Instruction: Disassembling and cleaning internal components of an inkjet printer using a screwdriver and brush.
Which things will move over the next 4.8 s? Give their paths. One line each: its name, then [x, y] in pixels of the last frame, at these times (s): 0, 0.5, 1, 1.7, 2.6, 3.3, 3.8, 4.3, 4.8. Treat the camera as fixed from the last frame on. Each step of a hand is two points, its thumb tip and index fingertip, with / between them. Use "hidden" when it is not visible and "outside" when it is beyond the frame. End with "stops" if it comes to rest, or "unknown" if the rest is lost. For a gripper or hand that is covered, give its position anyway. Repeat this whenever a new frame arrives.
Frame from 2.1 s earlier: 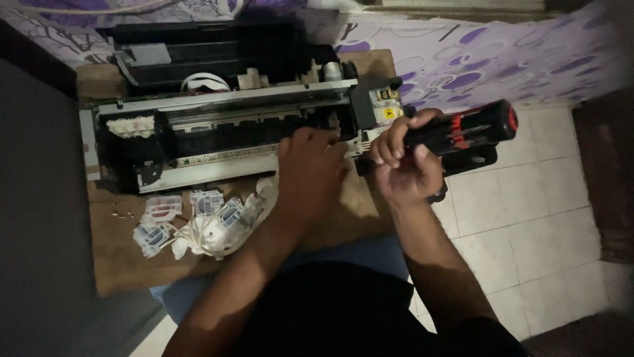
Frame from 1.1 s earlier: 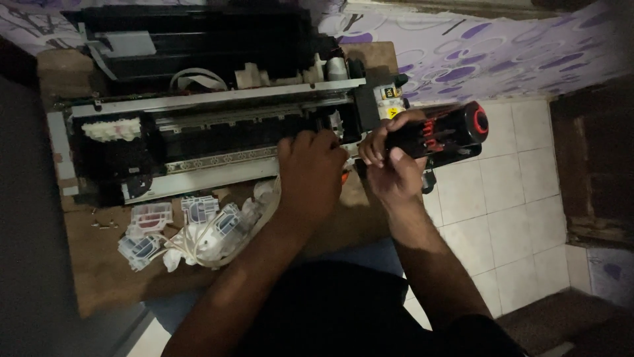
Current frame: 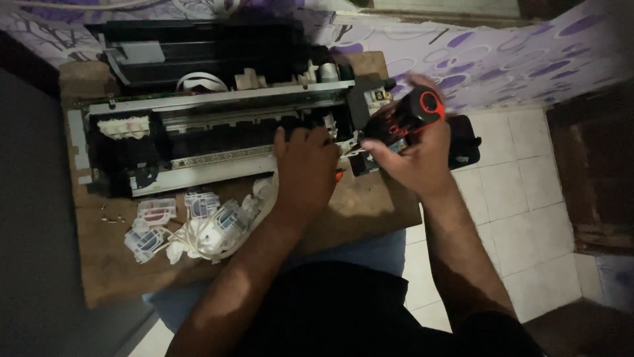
black and red screwdriver: [401, 119] [396, 120] [400, 121] [401, 121] [399, 125] [396, 135] [392, 137] [391, 131] [394, 128]
right hand: [363, 141]/[405, 84] [365, 144]/[428, 75] [380, 134]/[411, 101] [378, 143]/[416, 100] [383, 147]/[401, 88] [384, 153]/[405, 130] [389, 158]/[389, 125] [385, 152]/[389, 113] [374, 150]/[398, 124]

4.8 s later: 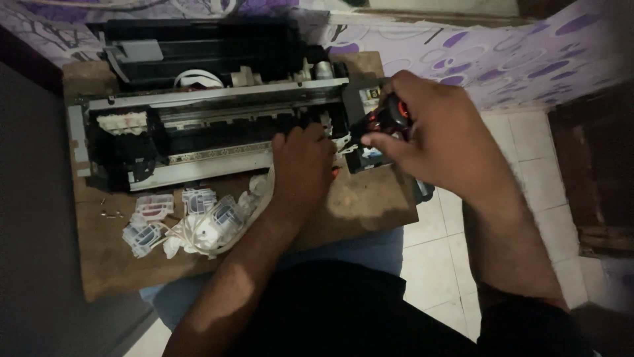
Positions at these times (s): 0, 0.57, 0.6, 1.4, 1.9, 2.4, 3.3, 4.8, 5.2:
black and red screwdriver: [383, 120] [476, 152] [472, 159] [386, 208] [383, 199] [372, 199] hidden [385, 198] [385, 198]
black print head carriage: [127, 145] [127, 145] [127, 145] [127, 145] [127, 145] [127, 145] [120, 150] [300, 124] [323, 117]
left hand: [325, 161]/[330, 157] [313, 184]/[312, 143] [303, 189]/[304, 145] [171, 246]/[141, 216] [173, 262]/[165, 255] [213, 268]/[197, 233] [191, 232]/[173, 224] [177, 278]/[175, 275] [228, 304]/[234, 291]
right hand: [364, 142]/[388, 116] [451, 176]/[476, 145] [453, 182]/[474, 152] [392, 218]/[396, 194] [388, 217]/[390, 187] [358, 206]/[362, 181] [98, 172]/[79, 172] [301, 138]/[321, 140] [328, 127]/[327, 121]

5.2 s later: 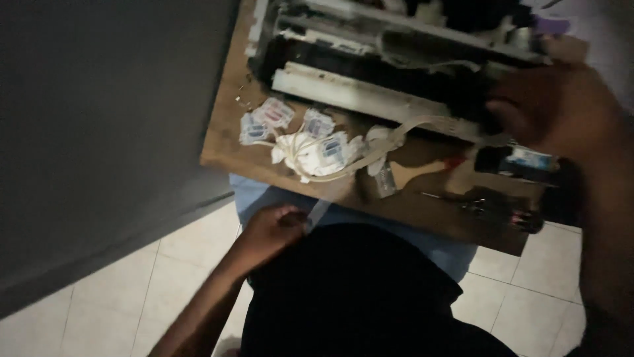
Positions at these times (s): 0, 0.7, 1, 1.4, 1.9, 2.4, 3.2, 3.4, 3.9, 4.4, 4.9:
ink dampers with white tube bundle: [299, 137] [299, 137] [299, 137] [293, 137] [299, 144] [317, 150] [399, 164] [419, 164] [442, 165] [431, 168] [434, 162]
left hand: [302, 229]/[309, 220] [289, 221]/[287, 230] [286, 178]/[286, 177] [284, 159]/[292, 165] [293, 161]/[284, 158] [318, 169]/[311, 167] [411, 214]/[414, 208] [431, 219]/[437, 207] [480, 197]/[468, 187] [444, 187]/[415, 197] [467, 152]/[439, 132]
right hand: [494, 107]/[493, 100] [452, 169]/[457, 143] [344, 190]/[336, 170] [308, 153]/[306, 151] [306, 155]/[308, 148] [335, 176]/[337, 137] [422, 187]/[459, 130] [441, 186]/[483, 137] [474, 195]/[509, 156] [466, 198]/[491, 166] [453, 202]/[467, 167]

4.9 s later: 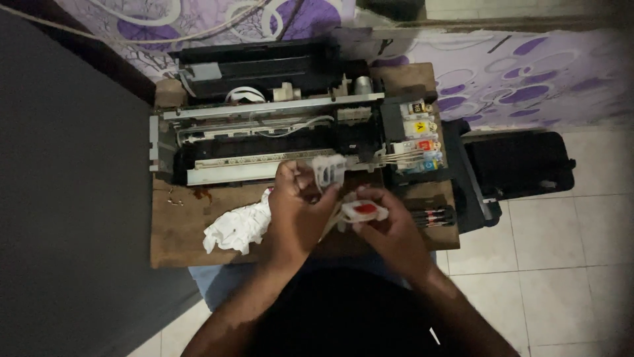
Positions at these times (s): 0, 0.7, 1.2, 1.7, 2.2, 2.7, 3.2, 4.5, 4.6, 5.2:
ink dampers with white tube bundle: [345, 194] [349, 167] [346, 169] [344, 171] [344, 170] [343, 171] [332, 167] [336, 183] [335, 184] [336, 175]
left hand: [341, 184]/[313, 177] [356, 140]/[348, 138] [347, 151]/[341, 133] [335, 152]/[335, 137] [332, 154]/[336, 141] [287, 188]/[288, 175] [244, 210]/[245, 202] [334, 173]/[332, 178] [342, 174]/[335, 182] [327, 174]/[333, 177]
right hand: [352, 227]/[359, 193] [344, 143]/[350, 115] [347, 121]/[341, 107] [344, 113]/[335, 98] [344, 114]/[334, 102] [339, 130]/[342, 107] [347, 134]/[334, 123] [346, 185]/[340, 167] [341, 185]/[335, 168] [379, 178]/[377, 173]

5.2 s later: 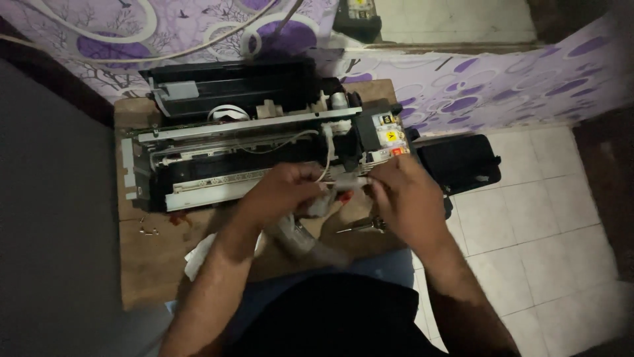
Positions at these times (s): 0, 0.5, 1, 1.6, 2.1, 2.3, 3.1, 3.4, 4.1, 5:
ink dampers with white tube bundle: [333, 184] [330, 184] [338, 169] [335, 158] [333, 159] [333, 161] [328, 160] [330, 166] [336, 169] [341, 157]
left hand: [326, 185]/[330, 187] [328, 191]/[333, 189] [329, 193]/[331, 181] [339, 204]/[339, 187] [329, 200]/[331, 187] [332, 203]/[334, 191] [320, 202]/[324, 193] [314, 191]/[321, 181] [319, 188]/[324, 181] [343, 209]/[341, 197]
right hand: [373, 184]/[371, 180] [339, 202]/[333, 185] [357, 173]/[352, 160] [342, 146]/[340, 119] [336, 148]/[332, 125] [337, 150]/[333, 126] [338, 135]/[327, 131] [352, 168]/[347, 168] [373, 198]/[371, 189] [349, 147]/[358, 129]

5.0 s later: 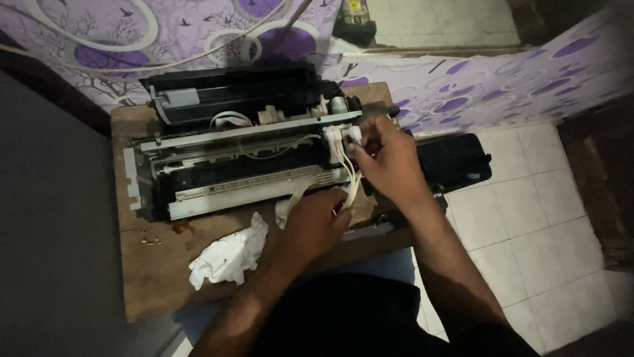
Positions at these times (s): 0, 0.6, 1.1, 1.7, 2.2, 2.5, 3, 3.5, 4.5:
left hand: [350, 210]/[347, 199] [339, 205]/[333, 191] [335, 201]/[328, 191] [337, 181]/[343, 179] [340, 197]/[344, 198] [351, 203]/[349, 204] [356, 199]/[355, 200] [363, 217]/[360, 209] [331, 203]/[328, 193]
right hand: [355, 148]/[363, 131] [347, 140]/[347, 126] [351, 141]/[344, 138] [354, 202]/[350, 187] [383, 193]/[384, 182] [376, 170]/[378, 169] [378, 153]/[379, 152] [372, 155]/[374, 157] [368, 150]/[355, 137]

